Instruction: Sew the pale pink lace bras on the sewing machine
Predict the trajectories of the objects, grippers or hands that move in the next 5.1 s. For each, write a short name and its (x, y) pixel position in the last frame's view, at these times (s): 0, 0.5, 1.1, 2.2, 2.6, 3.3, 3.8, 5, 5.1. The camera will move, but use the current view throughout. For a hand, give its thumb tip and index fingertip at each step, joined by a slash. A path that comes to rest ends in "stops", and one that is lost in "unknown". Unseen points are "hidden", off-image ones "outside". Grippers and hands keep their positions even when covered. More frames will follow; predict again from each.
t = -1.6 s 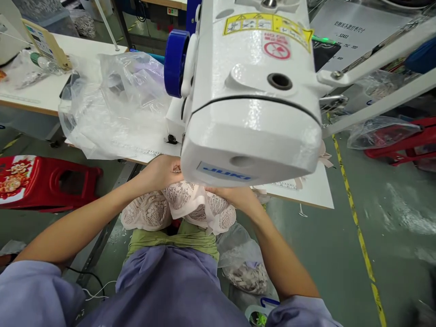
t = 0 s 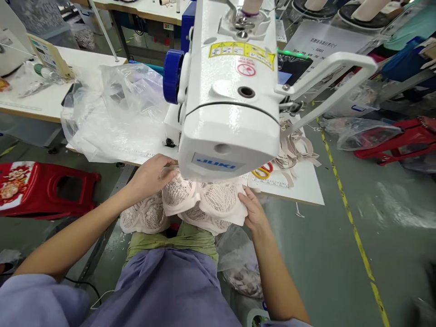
pale pink lace bra: (203, 199) (203, 244) (195, 205) (197, 203) (203, 208) (206, 210) (206, 210) hidden hidden
pale pink lace bra: hidden hidden hidden hidden hidden (145, 214) (174, 249) (198, 209) (199, 209)
left hand: (174, 172)/(172, 170) (202, 230)/(195, 222) (180, 177)/(179, 178) (190, 229)/(178, 201) (173, 208)/(177, 195) (129, 218)/(126, 228) (168, 222)/(169, 227) (184, 179)/(179, 182) (184, 179)/(180, 182)
right hand: (238, 193)/(233, 186) (198, 223)/(197, 235) (201, 186)/(205, 196) (210, 190)/(214, 200) (229, 203)/(229, 211) (174, 231)/(173, 227) (172, 270)/(173, 261) (203, 185)/(210, 191) (203, 184)/(210, 190)

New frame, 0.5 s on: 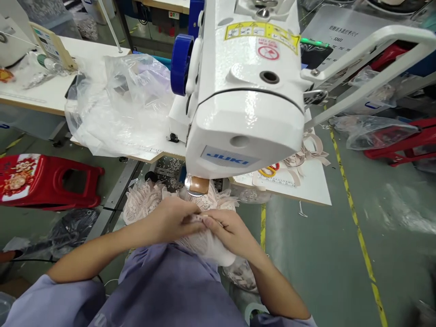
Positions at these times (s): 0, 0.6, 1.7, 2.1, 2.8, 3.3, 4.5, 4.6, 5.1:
pale pink lace bra: (206, 240) (198, 201) (200, 199) (206, 204) (209, 206) (209, 206) hidden hidden hidden
pale pink lace bra: hidden hidden hidden hidden (148, 208) (177, 243) (202, 205) (203, 205) (195, 202)
left hand: (206, 226)/(199, 217) (184, 172)/(183, 173) (192, 224)/(181, 196) (175, 203)/(180, 191) (132, 212)/(129, 221) (171, 216)/(172, 221) (188, 174)/(183, 178) (188, 174)/(184, 177) (183, 172)/(179, 176)
right hand: (203, 218)/(200, 231) (205, 182)/(209, 192) (214, 186)/(217, 196) (233, 199)/(233, 207) (176, 226)/(175, 221) (175, 264)/(175, 254) (208, 180)/(214, 187) (208, 180)/(214, 186) (202, 223)/(196, 218)

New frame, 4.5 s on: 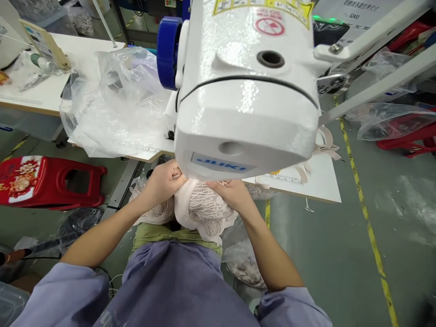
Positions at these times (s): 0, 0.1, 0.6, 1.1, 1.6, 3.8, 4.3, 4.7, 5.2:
pale pink lace bra: (201, 207) (202, 207) (194, 204) (207, 211) (204, 241) hidden hidden (192, 218) (193, 204)
left hand: (186, 175)/(180, 179) (186, 175)/(182, 178) (180, 173)/(177, 177) (176, 178)/(176, 174) (203, 225)/(188, 226) unknown
right hand: (207, 181)/(214, 188) (206, 180)/(214, 186) (202, 224)/(197, 219) (229, 223)/(221, 225) (211, 230)/(203, 224) unknown

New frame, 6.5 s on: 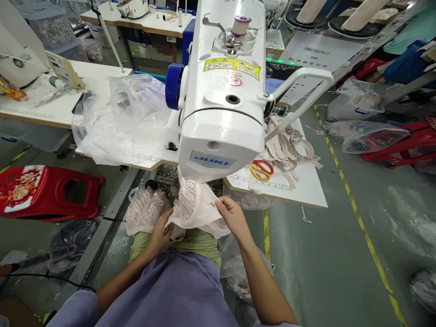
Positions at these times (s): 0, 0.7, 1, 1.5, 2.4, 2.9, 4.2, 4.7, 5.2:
pale pink lace bra: (196, 207) (206, 215) (205, 213) (205, 213) hidden hidden hidden hidden hidden
pale pink lace bra: hidden hidden (150, 213) (144, 227) (198, 238) (197, 208) (205, 213) (202, 239) (196, 203)
left hand: (173, 223)/(174, 210) (180, 215)/(182, 204) (131, 209)/(130, 209) (162, 233)/(154, 245) (206, 220)/(187, 224) (186, 181)/(181, 184) (179, 184)/(179, 180) (199, 224)/(187, 229) (187, 182)/(180, 183)
right hand: (215, 201)/(215, 207) (226, 216)/(235, 204) (196, 217)/(206, 202) (159, 251)/(164, 239) (205, 220)/(205, 224) (203, 186)/(211, 194) (226, 229)/(219, 233) (207, 226)/(200, 214) (201, 192)/(205, 197)

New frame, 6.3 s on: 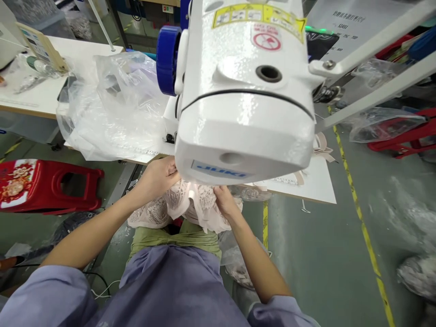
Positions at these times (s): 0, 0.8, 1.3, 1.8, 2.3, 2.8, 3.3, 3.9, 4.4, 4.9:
pale pink lace bra: (193, 200) (210, 216) (195, 247) (188, 207) (200, 207) (198, 207) (212, 216) (207, 215) stops
pale pink lace bra: hidden hidden hidden hidden hidden hidden hidden (150, 208) (163, 243) (204, 260)
left hand: (181, 171)/(174, 175) (170, 180)/(172, 172) (195, 211)/(186, 215) (181, 177)/(180, 176) (172, 180)/(168, 169) (196, 223)/(185, 198) (176, 202)/(181, 190) (133, 209)/(129, 215) (158, 216)/(159, 217) (206, 234)/(187, 240)
right hand: (213, 185)/(207, 175) (243, 199)/(236, 194) (200, 212)/(202, 221) (200, 186)/(199, 181) (206, 187)/(216, 198) (216, 198)/(222, 209) (253, 209)/(252, 215) (193, 218)/(192, 218) (159, 247)/(173, 250) (213, 252)/(216, 221)

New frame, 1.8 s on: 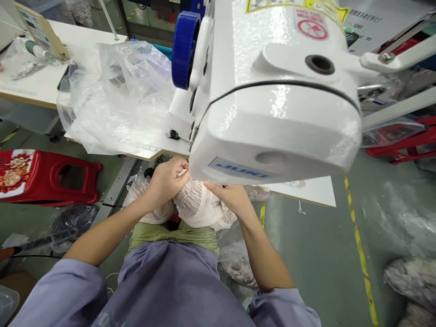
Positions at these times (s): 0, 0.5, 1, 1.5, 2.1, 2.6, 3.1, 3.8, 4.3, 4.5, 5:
pale pink lace bra: (199, 205) (209, 205) (204, 205) (217, 215) (212, 214) stops
pale pink lace bra: hidden hidden hidden hidden (150, 203) (164, 239) (207, 257) (199, 206) (198, 206) (192, 205) (202, 206)
left hand: (186, 174)/(185, 173) (176, 177)/(172, 165) (197, 220)/(188, 195) (178, 198)/(184, 188) (133, 204)/(128, 210) (160, 212)/(160, 213) (209, 233)/(190, 237) (189, 178)/(182, 182) (187, 177)/(183, 180) (181, 177)/(176, 180) (183, 176)/(179, 177)
right hand: (205, 184)/(204, 179) (211, 185)/(220, 197) (221, 197)/(225, 208) (256, 209)/(253, 215) (194, 215)/(193, 215) (161, 243)/(174, 246) (216, 250)/(218, 219) (211, 184)/(211, 189) (209, 190)/(210, 175) (199, 220)/(194, 202) (223, 223)/(215, 222)

